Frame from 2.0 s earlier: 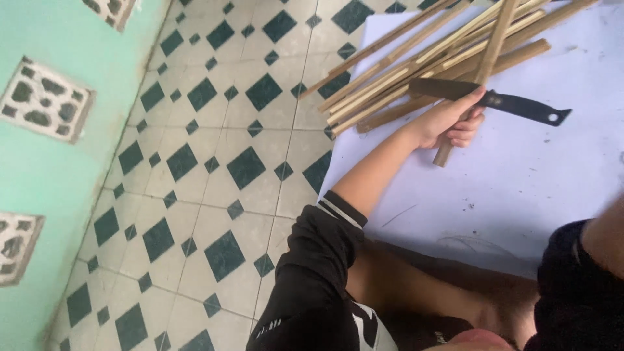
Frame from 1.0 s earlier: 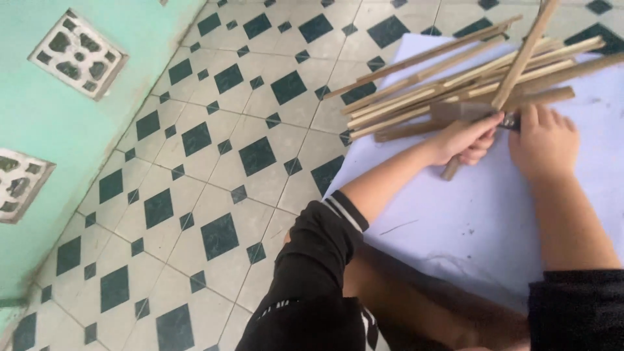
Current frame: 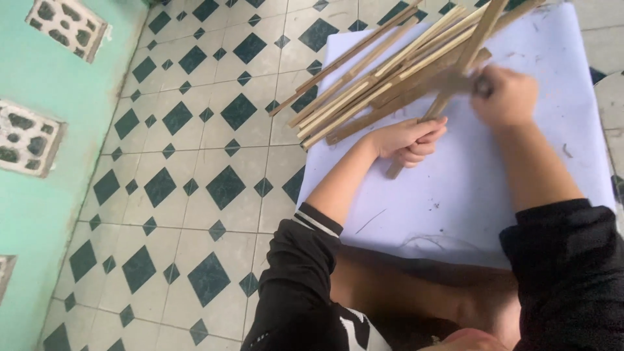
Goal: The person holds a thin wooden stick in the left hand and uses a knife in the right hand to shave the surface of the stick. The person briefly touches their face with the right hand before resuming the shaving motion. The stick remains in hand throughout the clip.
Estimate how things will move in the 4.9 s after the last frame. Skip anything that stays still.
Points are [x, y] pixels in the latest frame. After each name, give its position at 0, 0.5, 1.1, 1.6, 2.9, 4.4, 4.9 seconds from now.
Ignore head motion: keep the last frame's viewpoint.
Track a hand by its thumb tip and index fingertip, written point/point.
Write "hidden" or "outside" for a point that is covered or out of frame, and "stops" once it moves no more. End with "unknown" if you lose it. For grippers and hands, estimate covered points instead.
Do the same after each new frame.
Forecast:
bamboo stick: [452, 80] [456, 83] [447, 83] [448, 78] [500, 96] [458, 87] [465, 86]
black-handled knife: [460, 83] [492, 52] [469, 70] [458, 88] [572, 41] [474, 77] [503, 60]
left hand: [446, 119]/[420, 139] [439, 109]/[425, 136] [435, 104]/[430, 122] [430, 96]/[430, 121] [465, 138]/[461, 164] [445, 109]/[447, 131] [448, 113]/[448, 137]
right hand: [482, 86]/[489, 90] [491, 54]/[510, 81] [478, 80]/[489, 85] [470, 93]/[484, 97] [558, 40]/[565, 48] [484, 91]/[487, 95] [509, 64]/[513, 80]

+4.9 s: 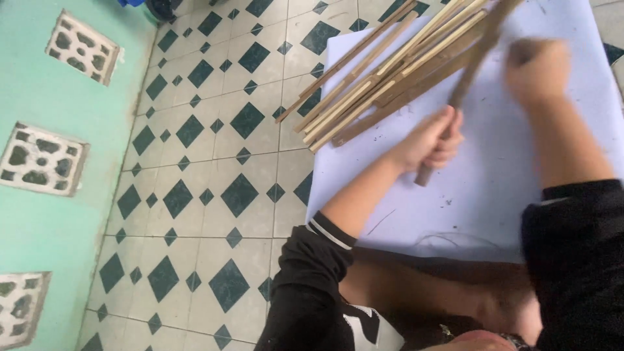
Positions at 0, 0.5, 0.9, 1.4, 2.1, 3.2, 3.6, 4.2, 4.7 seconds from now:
bamboo stick: [466, 80] [450, 81] [438, 83] [432, 77] [446, 87] [455, 88] [445, 87] [448, 87] [456, 85]
black-handled knife: [509, 47] [482, 47] [505, 34] [457, 67] [458, 78] [489, 62] [482, 57] [492, 43] [530, 33]
left hand: [451, 108]/[452, 133] [439, 100]/[444, 127] [431, 98]/[434, 124] [426, 88]/[429, 105] [439, 96]/[439, 119] [446, 103]/[440, 123] [437, 100]/[437, 119] [437, 101]/[439, 121] [440, 103]/[438, 126]
right hand: [515, 50]/[521, 66] [485, 42]/[494, 61] [497, 44]/[512, 65] [476, 77]/[477, 73] [474, 79]/[486, 83] [497, 69]/[508, 77] [487, 61]/[498, 74] [502, 52]/[509, 64] [530, 44]/[539, 60]

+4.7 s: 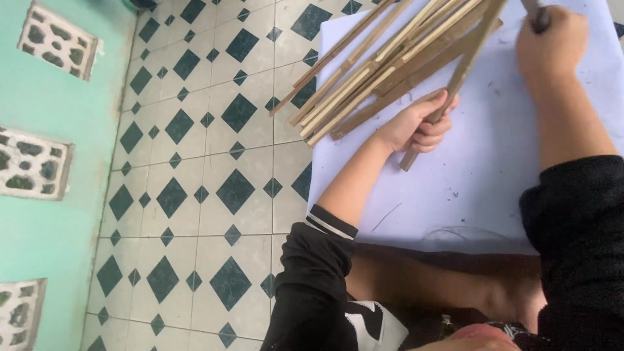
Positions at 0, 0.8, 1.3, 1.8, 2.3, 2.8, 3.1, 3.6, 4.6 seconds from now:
bamboo stick: [462, 70] [479, 70] [488, 71] [495, 67] [467, 65] [435, 60] [441, 62] [461, 68] [451, 62]
black-handled knife: [533, 10] [560, 9] outside outside [530, 11] [447, 59] [457, 50] [501, 14] [469, 35]
left hand: [445, 91]/[442, 116] [453, 99]/[448, 123] [457, 104]/[449, 128] [456, 104]/[448, 130] [448, 90]/[450, 114] [423, 71]/[435, 98] [430, 74]/[433, 104] [448, 89]/[444, 113] [436, 81]/[450, 106]
right hand: [533, 22]/[543, 39] [555, 1]/[553, 25] outside/[578, 22] outside/[577, 10] [523, 3]/[530, 24] [460, 64]/[469, 66] [466, 47]/[475, 62] [506, 17]/[522, 43] [494, 25]/[499, 41]

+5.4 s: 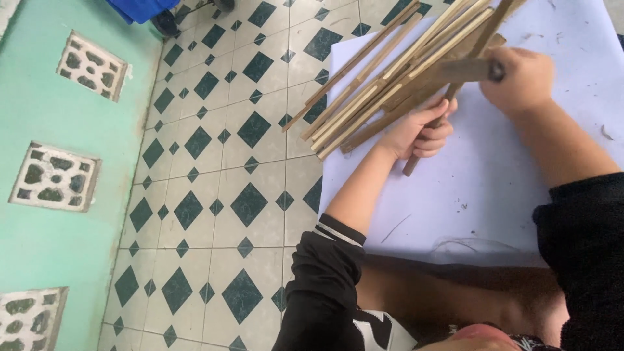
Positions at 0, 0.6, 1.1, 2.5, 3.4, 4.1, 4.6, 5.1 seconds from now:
bamboo stick: [460, 78] [452, 79] [458, 76] [464, 78] [448, 73] [462, 73] [456, 74] [454, 75]
black-handled knife: [476, 70] [478, 58] [500, 45] [515, 20] [482, 39] [497, 33] [473, 56] [495, 26]
left hand: [447, 101]/[444, 117] [445, 98]/[445, 117] [444, 97]/[447, 121] [448, 101]/[442, 130] [440, 92]/[447, 115] [457, 115]/[454, 129] [460, 121]/[441, 132] [458, 121]/[438, 135]
right hand: [491, 73]/[485, 59] [490, 59]/[487, 63] [502, 48]/[517, 64] [525, 38]/[535, 50] [492, 52]/[502, 49] [507, 49]/[514, 50] [482, 61]/[480, 56] [505, 42]/[511, 44]

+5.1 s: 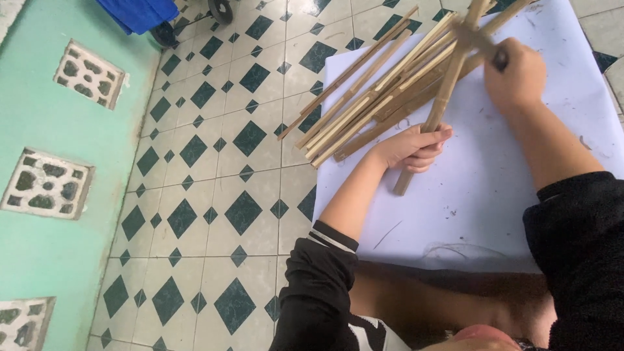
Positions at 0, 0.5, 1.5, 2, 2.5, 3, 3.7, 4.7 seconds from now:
bamboo stick: [447, 90] [447, 87] [438, 88] [423, 86] [408, 83] [405, 82] [449, 95] [423, 87]
black-handled knife: [485, 45] [476, 64] [444, 95] [434, 99] [427, 95] [424, 97] [453, 74] [429, 96]
left hand: [451, 134]/[432, 146] [451, 133]/[435, 144] [445, 119]/[433, 141] [424, 100]/[434, 130] [412, 94]/[428, 121] [412, 93]/[425, 123] [463, 140]/[439, 143] [446, 124]/[425, 126]
right hand: [494, 60]/[499, 62] [479, 69]/[471, 67] [465, 91]/[457, 83] [455, 76]/[457, 80] [455, 69]/[462, 82] [450, 92]/[461, 103] [480, 78]/[485, 79] [469, 100]/[471, 103]

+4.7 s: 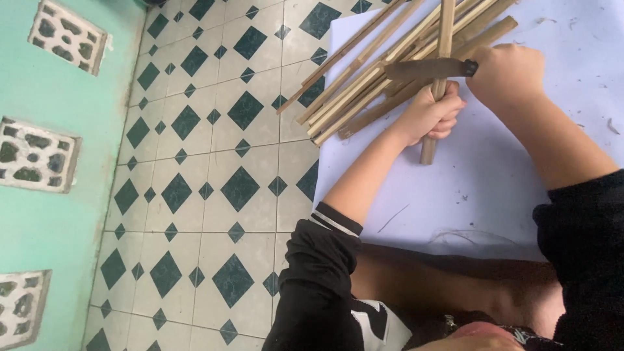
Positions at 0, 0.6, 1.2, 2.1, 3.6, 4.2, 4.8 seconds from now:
bamboo stick: [444, 57] [453, 65] [465, 77] [506, 85] [488, 65] [483, 70] [474, 70]
black-handled knife: [444, 68] [475, 37] [496, 28] outside [519, 30] [520, 30] [504, 46]
left hand: [465, 101]/[441, 103] [475, 111]/[444, 112] [487, 138]/[448, 132] [488, 161]/[459, 150] [461, 87]/[464, 123] [479, 107]/[459, 121] [479, 122]/[450, 120]
right hand: [488, 73]/[490, 77] [506, 52]/[505, 54] [516, 36]/[511, 46] outside/[603, 22] [530, 36]/[538, 47] [530, 32]/[538, 47] [520, 47]/[526, 47]

